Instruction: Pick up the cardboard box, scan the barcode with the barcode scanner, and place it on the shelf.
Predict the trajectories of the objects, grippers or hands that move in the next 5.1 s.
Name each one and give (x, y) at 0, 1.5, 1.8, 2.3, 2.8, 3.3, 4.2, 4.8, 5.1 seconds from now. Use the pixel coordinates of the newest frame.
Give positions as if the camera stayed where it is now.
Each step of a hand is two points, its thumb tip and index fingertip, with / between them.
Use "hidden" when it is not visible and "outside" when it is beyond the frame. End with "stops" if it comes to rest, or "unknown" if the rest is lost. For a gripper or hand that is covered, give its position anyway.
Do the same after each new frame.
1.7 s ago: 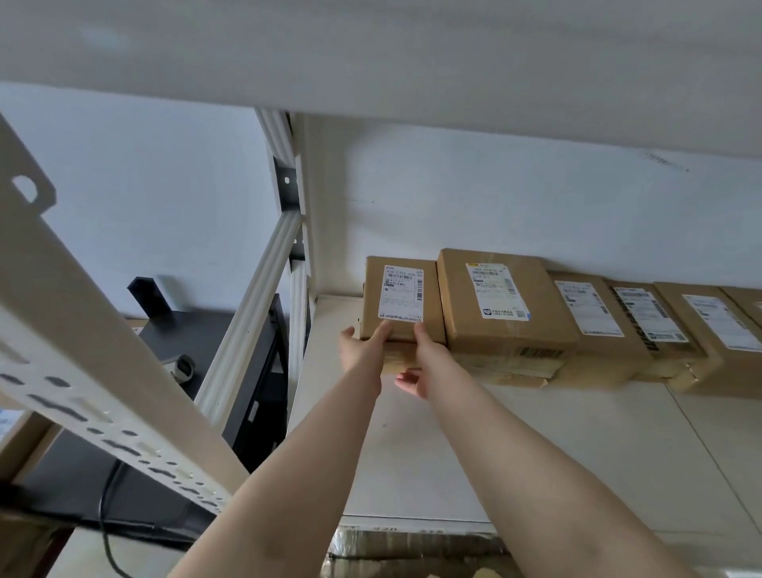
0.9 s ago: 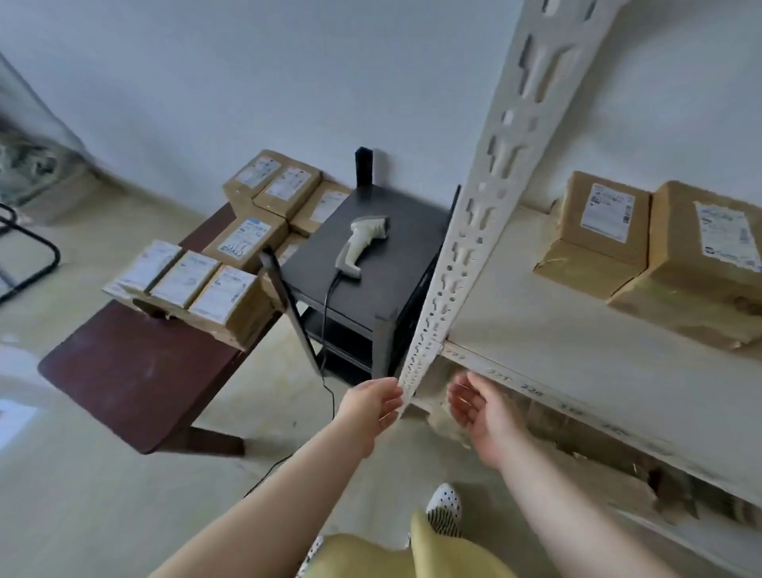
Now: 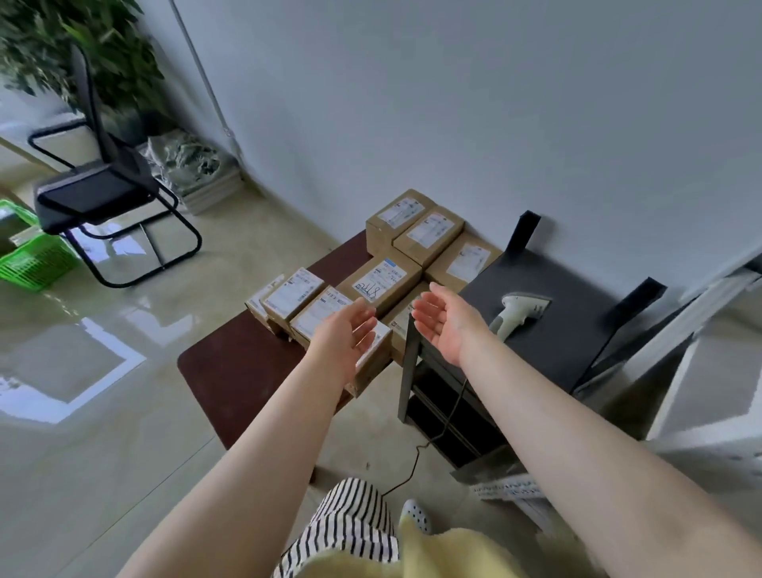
tall cardboard box with red-marked label: (396, 219) (392, 211) (369, 199) (376, 164) (448, 152) (497, 189) (441, 217) (452, 223) (451, 225)
gray corded barcode scanner: (517, 313) (517, 313) (517, 313) (517, 313) (517, 313) (517, 313) (520, 304) (495, 220) (497, 221)
left hand: (366, 305)/(369, 306) (380, 220)/(374, 222) (360, 214)/(356, 217) (373, 185)/(362, 191) (439, 172)/(415, 170) (487, 215)/(479, 200) (435, 236)/(417, 217) (451, 244)/(429, 224) (450, 247)/(426, 225)
right hand: (425, 286)/(420, 298) (390, 217)/(403, 223) (370, 206)/(382, 207) (372, 178)/(398, 183) (453, 178)/(453, 180) (501, 216)/(506, 215) (503, 303)/(522, 311) (498, 209)/(475, 213) (499, 212)/(476, 217)

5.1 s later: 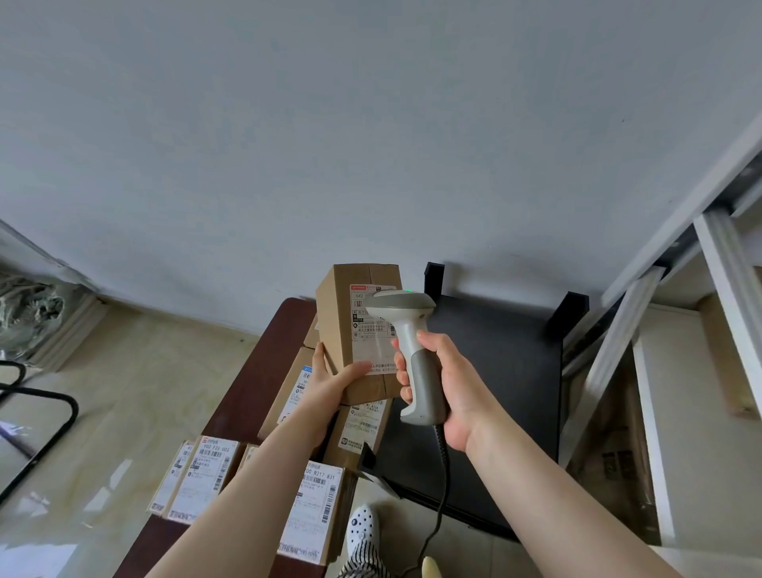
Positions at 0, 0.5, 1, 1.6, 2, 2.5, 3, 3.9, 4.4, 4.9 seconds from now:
small cardboard box with white label: (729, 354) (729, 354) (729, 354) (729, 354) (729, 354) (729, 354) (729, 354) (729, 354) outside outside
tall cardboard box with red-marked label: (360, 331) (347, 323) (340, 340) (360, 383) (412, 399) outside outside outside outside outside
gray corded barcode scanner: (412, 346) (450, 360) (487, 385) (480, 403) (503, 435) stops
left hand: (370, 366)/(331, 339) (342, 362)/(328, 331) (337, 382)/(332, 348) (361, 425)/(336, 382) (411, 439)/(378, 382) outside outside outside outside/(718, 501) outside
right hand: (410, 335)/(385, 347) (453, 362)/(440, 370) (466, 381)/(492, 393) (468, 400)/(490, 407) (467, 371)/(458, 374) outside outside outside outside outside

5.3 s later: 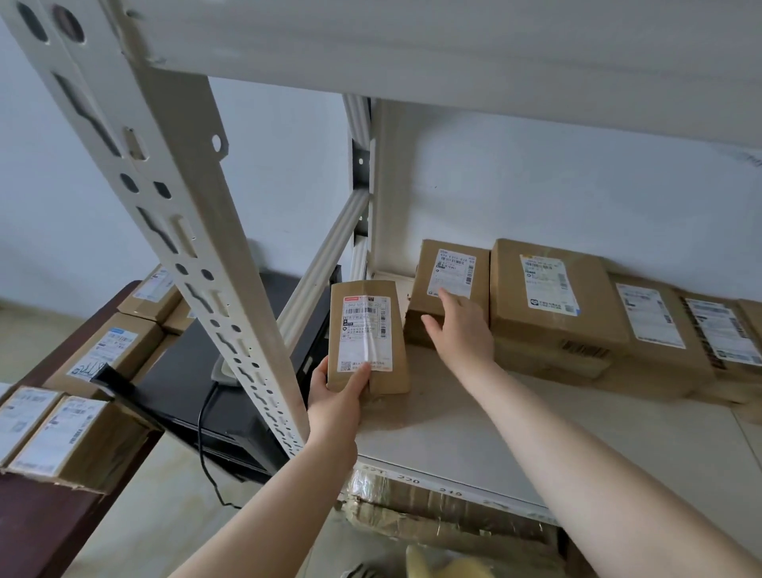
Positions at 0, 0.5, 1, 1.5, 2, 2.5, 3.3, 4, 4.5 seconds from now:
tall cardboard box with red-marked label: (368, 346) (376, 306) (381, 295) (392, 271) (394, 267) (394, 266) (385, 288) stops
left hand: (366, 361)/(339, 352) (376, 310)/(360, 298) (376, 305)/(365, 292) (391, 275)/(372, 278) (390, 276)/(368, 281) (379, 270)/(343, 298) outside outside outside/(5, 396)
right hand: (425, 312)/(442, 289) (424, 308)/(448, 285) (390, 308)/(407, 293) (393, 279)/(395, 319) (389, 269)/(375, 297) (396, 265)/(385, 314) (312, 551)/(309, 569) (21, 535)/(21, 545) (74, 341)/(79, 353)

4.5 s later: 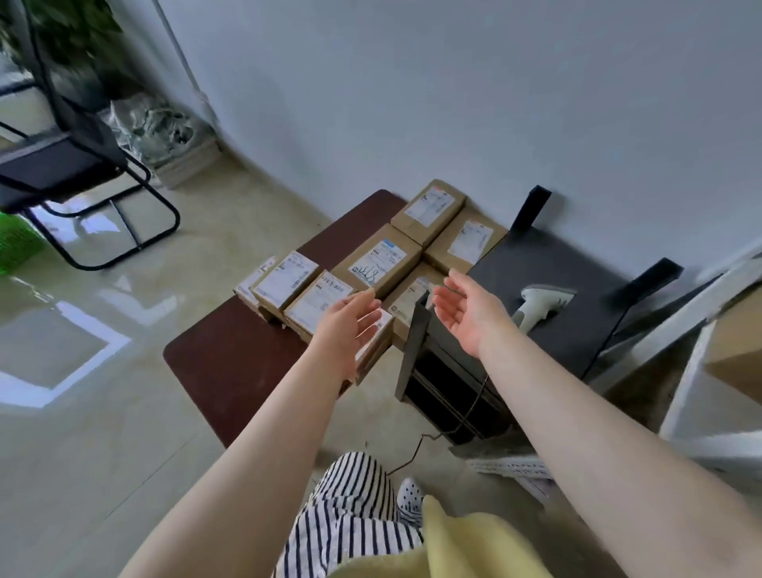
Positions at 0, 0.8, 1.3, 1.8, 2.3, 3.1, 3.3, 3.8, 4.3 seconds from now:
tall cardboard box with red-marked label: (429, 211) (429, 211) (427, 197) (438, 151) (490, 159) (471, 196) (453, 204) (451, 201) (466, 205)
gray corded barcode scanner: (538, 306) (538, 306) (538, 306) (538, 306) (538, 306) (534, 315) (531, 321) (544, 286) (514, 239)
left hand: (373, 292)/(372, 298) (407, 203)/(389, 203) (416, 198)/(409, 207) (424, 163)/(412, 169) (483, 179)/(452, 173) (461, 219)/(445, 202) (445, 226)/(428, 209) (437, 224)/(433, 214) (447, 227)/(448, 215)
right hand: (446, 272)/(441, 283) (434, 211)/(446, 228) (424, 207)/(436, 218) (435, 162)/(464, 168) (493, 182)/(503, 177) (543, 281)/(567, 298) (521, 298)/(551, 318) (547, 269)/(540, 271) (523, 227)/(516, 232)

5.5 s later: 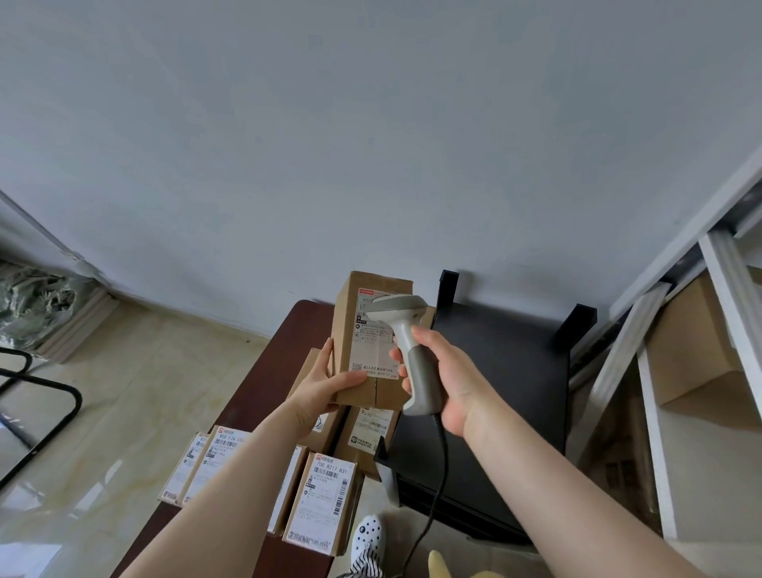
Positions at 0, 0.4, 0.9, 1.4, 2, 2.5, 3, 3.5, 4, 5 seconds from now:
tall cardboard box with red-marked label: (371, 338) (370, 340) (365, 340) (351, 334) (381, 322) (496, 511) outside outside hidden hidden
gray corded barcode scanner: (408, 346) (409, 347) (412, 348) (478, 392) (471, 393) (464, 386) (457, 380) stops
left hand: (370, 379)/(342, 338) (373, 380)/(337, 340) (367, 379)/(336, 340) (350, 375)/(336, 343) (374, 368)/(374, 342) (480, 574)/(459, 475) outside outside unknown
right hand: (405, 331)/(393, 343) (408, 330)/(390, 344) (411, 332)/(398, 344) (468, 383)/(482, 393) (461, 376)/(487, 389) (514, 524)/(497, 491) outside outside unknown

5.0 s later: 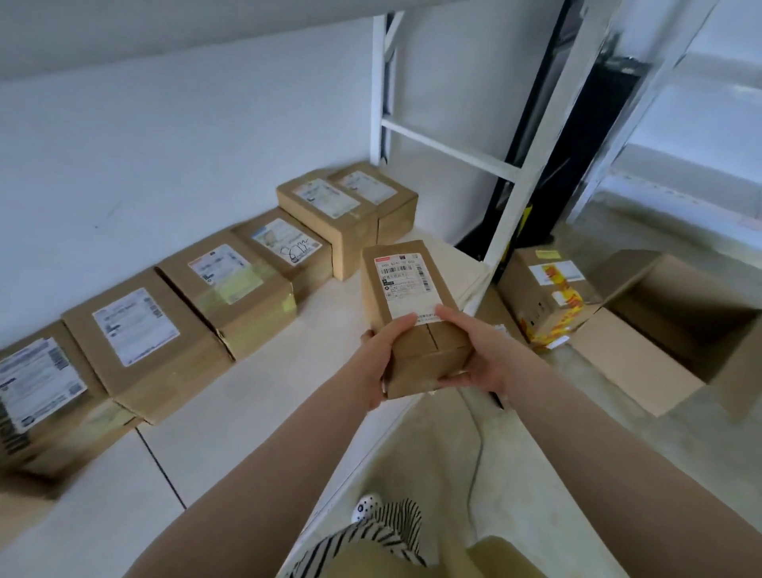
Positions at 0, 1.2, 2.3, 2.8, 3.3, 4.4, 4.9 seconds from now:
tall cardboard box with red-marked label: (413, 315) (450, 218) (463, 218) hidden hidden hidden hidden
left hand: (419, 317)/(398, 330) (458, 230)/(443, 247) (357, 302)/(361, 308) outside unknown
right hand: (428, 310)/(431, 325) (465, 217)/(468, 231) (382, 251)/(377, 260) outside outside unknown

